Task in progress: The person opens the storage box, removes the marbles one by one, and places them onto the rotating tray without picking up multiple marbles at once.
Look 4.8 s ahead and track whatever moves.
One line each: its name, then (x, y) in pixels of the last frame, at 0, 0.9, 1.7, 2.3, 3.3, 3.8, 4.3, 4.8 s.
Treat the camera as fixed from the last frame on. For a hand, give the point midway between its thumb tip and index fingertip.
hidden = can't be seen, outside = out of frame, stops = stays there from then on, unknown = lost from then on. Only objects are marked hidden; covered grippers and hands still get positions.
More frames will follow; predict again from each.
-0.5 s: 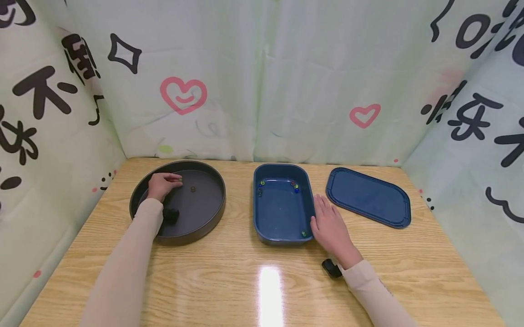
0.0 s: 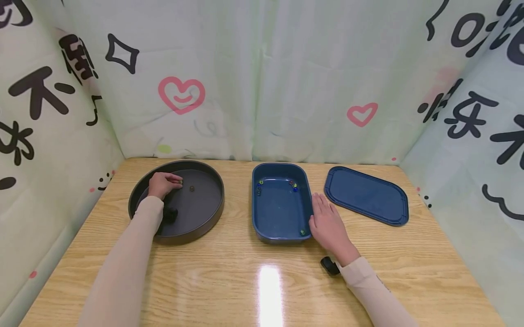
left hand: (191, 182) (217, 165) (293, 207) (308, 218) (308, 216) (310, 225) (310, 232) (304, 222)

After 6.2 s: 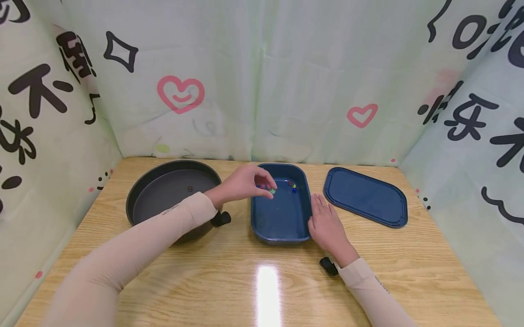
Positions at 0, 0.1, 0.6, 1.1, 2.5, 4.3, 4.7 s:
green glass marble: (273, 191) (264, 186) (215, 162) (186, 159) (183, 175) hidden (181, 204)
left hand: (281, 194) (273, 188) (226, 162) (196, 159) (193, 175) (261, 152) (286, 157)

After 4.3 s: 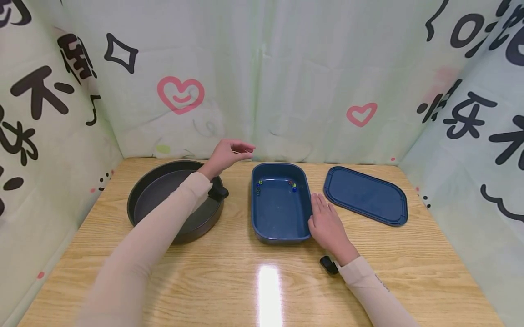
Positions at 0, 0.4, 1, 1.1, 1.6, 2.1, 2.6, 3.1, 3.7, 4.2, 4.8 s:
blue glass marble: (295, 190) (295, 190) (295, 190) (295, 190) (295, 190) (295, 190) (295, 191) (295, 187) (295, 181) (288, 173) (239, 153)
left hand: (261, 152) (285, 157) (305, 171) (306, 173) (306, 183) (304, 189) (303, 190) (304, 188) (302, 181) (296, 175) (248, 154)

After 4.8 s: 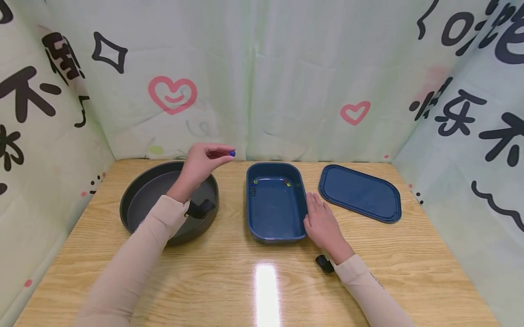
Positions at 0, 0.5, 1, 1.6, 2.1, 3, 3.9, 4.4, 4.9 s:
blue glass marble: (232, 153) (191, 155) (185, 164) (185, 178) (185, 179) (178, 188) stops
left hand: (242, 154) (201, 154) (196, 164) (196, 178) (197, 180) (200, 163) (272, 149) (299, 162) (303, 174)

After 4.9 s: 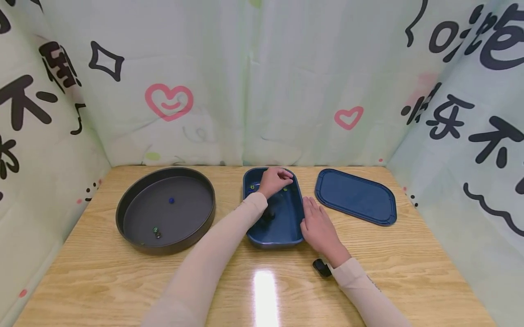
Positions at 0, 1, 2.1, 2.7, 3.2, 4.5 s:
yellow-green glass marble: (285, 189) (285, 189) (287, 195) (285, 188) (281, 184) (192, 176)
left hand: (299, 178) (293, 188) (295, 194) (293, 188) (288, 185) (202, 177)

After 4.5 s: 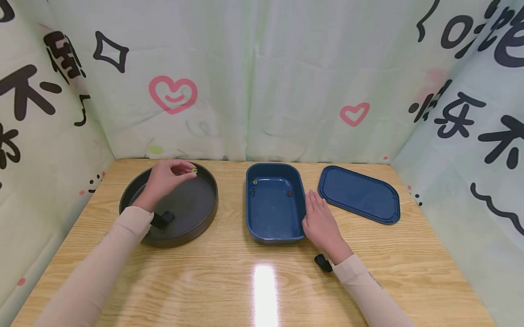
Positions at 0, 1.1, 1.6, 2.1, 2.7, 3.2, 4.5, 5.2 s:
yellow-green glass marble: (195, 171) (183, 180) (183, 180) (181, 181) (165, 191) stops
left hand: (205, 172) (193, 180) (190, 182) (186, 180) (194, 167) (230, 165) (301, 174) (299, 182)

